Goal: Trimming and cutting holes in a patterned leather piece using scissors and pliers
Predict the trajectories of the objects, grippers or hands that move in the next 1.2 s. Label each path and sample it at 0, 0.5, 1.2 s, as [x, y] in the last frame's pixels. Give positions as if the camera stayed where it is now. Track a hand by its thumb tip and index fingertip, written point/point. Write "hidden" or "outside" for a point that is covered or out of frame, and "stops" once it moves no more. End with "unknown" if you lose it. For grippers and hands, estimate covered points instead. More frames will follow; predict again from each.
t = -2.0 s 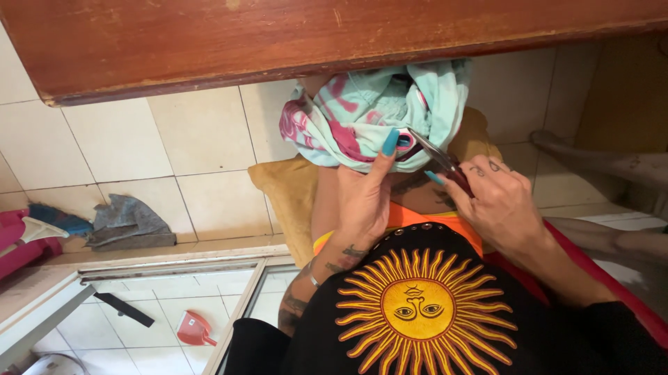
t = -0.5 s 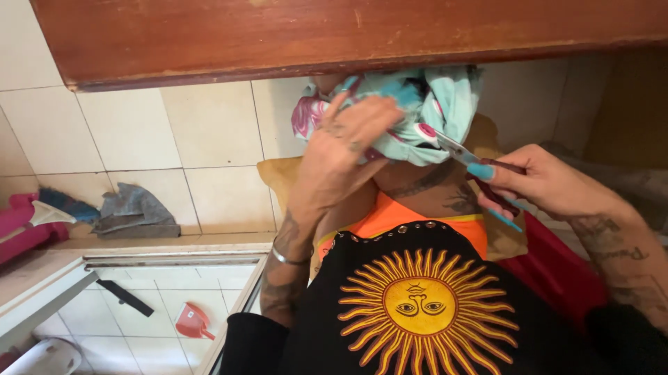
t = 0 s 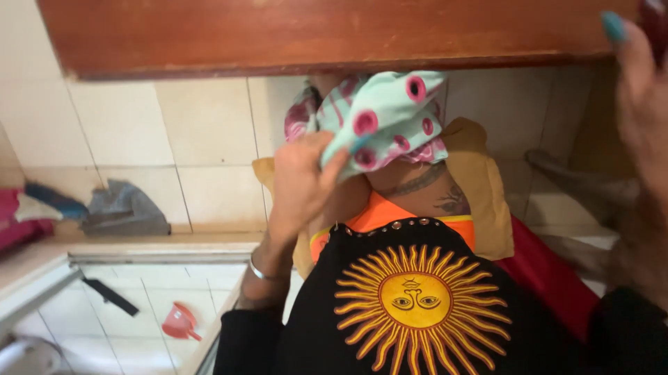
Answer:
mint patterned garment with pink eyelets: [381, 120] [369, 139] [388, 148]
red-handled needle-nose pliers: [489, 102] [518, 18] hidden
left hand: [351, 146]/[339, 156] [333, 162]/[351, 153] [339, 196]/[342, 170]

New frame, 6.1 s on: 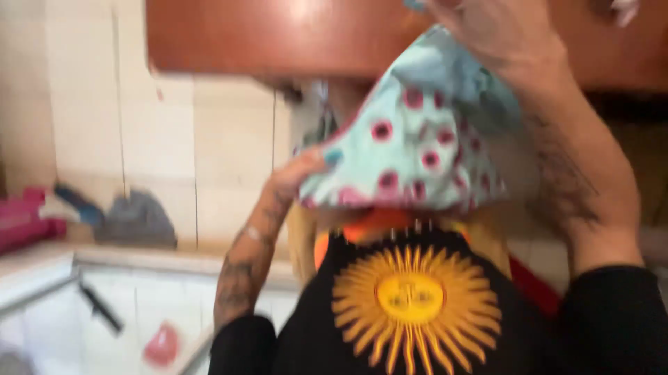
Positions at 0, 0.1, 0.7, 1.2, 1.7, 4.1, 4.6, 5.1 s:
mint patterned garment with pink eyelets: [407, 135] [395, 136] [410, 147] [393, 129] [399, 127] [403, 124] [409, 126] [407, 129]
left hand: [330, 162]/[340, 145] [326, 163]/[333, 150] [338, 154]/[349, 128] [352, 167]/[360, 131] [357, 96]/[363, 100] [363, 148]/[361, 120] [383, 130]/[374, 127] [387, 119]/[372, 127]

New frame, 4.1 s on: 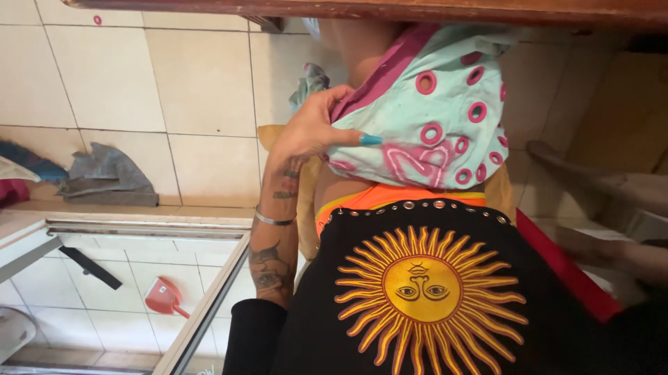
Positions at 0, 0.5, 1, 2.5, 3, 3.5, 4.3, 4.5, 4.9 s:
mint patterned garment with pink eyelets: [423, 109] [430, 111] [426, 112] [436, 106] [448, 108] [442, 112] [421, 116] [426, 115] [431, 114]
black-handled scissors: hidden hidden [631, 127] [507, 121] [508, 131] [509, 140] [499, 149] stops
left hand: [373, 141]/[369, 102] [397, 117]/[385, 111] [400, 99]/[381, 109] [405, 115]/[409, 103] [418, 124]/[396, 133] [401, 123]/[410, 110] [390, 125]/[405, 115] [390, 126]/[406, 114] [397, 125]/[411, 111]

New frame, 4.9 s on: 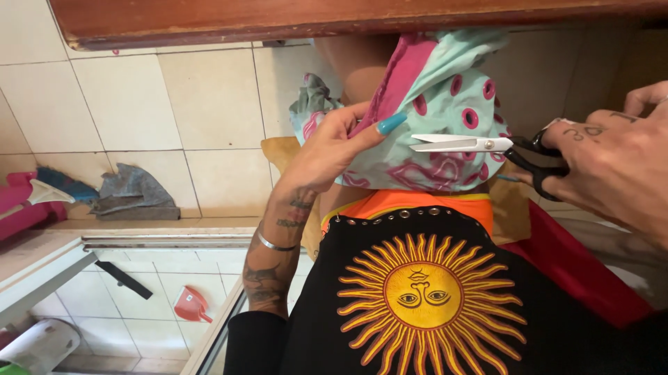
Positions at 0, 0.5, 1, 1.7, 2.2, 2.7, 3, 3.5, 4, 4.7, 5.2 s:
mint patterned garment with pink eyelets: [428, 112] [435, 111] [429, 114] [421, 115] [424, 114] [425, 114] [425, 114] [413, 115] [424, 113] [425, 114] [420, 119]
black-handled scissors: [503, 145] [502, 146] [522, 130] [505, 129] [506, 130] [503, 130] [503, 132] [495, 163] [491, 171] [487, 166] [538, 143]
left hand: [393, 126]/[409, 110] [394, 130]/[410, 115] [391, 133]/[410, 116] [385, 133]/[403, 113] [387, 133]/[404, 113] [384, 133]/[402, 114] [387, 136]/[405, 114] [376, 126]/[387, 108] [399, 129]/[408, 104] [397, 133]/[406, 112] [399, 155]/[417, 123]
right hand: [546, 155]/[563, 146] [525, 161]/[557, 145] [545, 137]/[581, 131] [548, 129]/[564, 119] [540, 136]/[568, 122] [529, 120]/[580, 129] [554, 119]/[564, 127] [489, 181]/[539, 164] [480, 189]/[525, 197] [514, 187]/[522, 189] [569, 152]/[590, 139]

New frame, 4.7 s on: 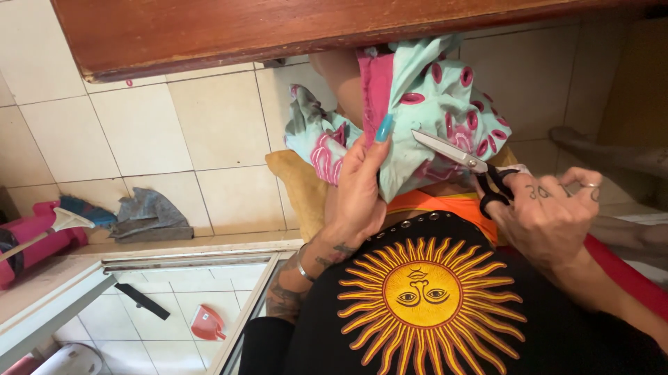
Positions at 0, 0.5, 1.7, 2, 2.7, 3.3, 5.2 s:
mint patterned garment with pink eyelets: [412, 120] [404, 125] [379, 139] [379, 140] [395, 124] [401, 124] [410, 122]
black-handled scissors: [479, 166] [528, 140] [485, 135] [487, 133] [496, 160] [488, 161] outside
left hand: [387, 140]/[394, 120] [387, 160]/[402, 129] [358, 180]/[388, 151] [358, 181]/[391, 155] [368, 147]/[381, 125] [372, 147]/[386, 129] [353, 147]/[365, 130]
right hand: [507, 184]/[515, 185] [557, 147]/[575, 132] [483, 121]/[520, 110] [493, 115]/[528, 106] [522, 168]/[531, 170] [533, 174]/[527, 170] outside

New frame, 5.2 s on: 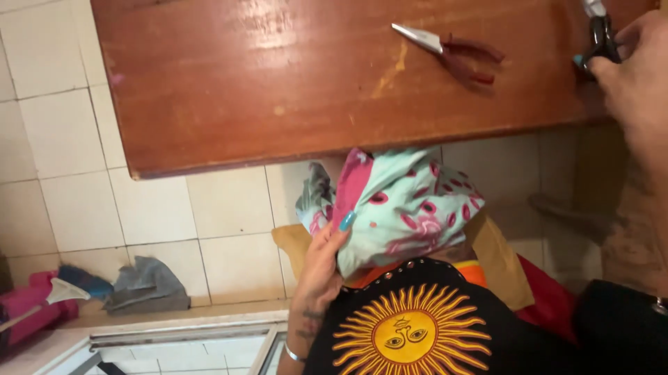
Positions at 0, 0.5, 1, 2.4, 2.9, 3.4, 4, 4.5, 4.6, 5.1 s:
mint patterned garment with pink eyelets: [395, 208] [390, 198] [391, 193] [365, 219] [359, 230] [368, 244] [370, 245] [381, 248] [381, 250] [358, 255]
black-handled scissors: [597, 16] outside hidden hidden hidden hidden hidden hidden hidden hidden
left hand: [349, 229]/[358, 214] [350, 210]/[359, 201] [380, 219]/[380, 212] [366, 249]/[364, 235] [370, 291]/[370, 264] [351, 300]/[354, 315] [370, 292]/[375, 274] [376, 311]/[381, 299] [379, 309]/[381, 301] [369, 329]/[378, 310]
right hand: [594, 62]/[614, 48] outside unknown

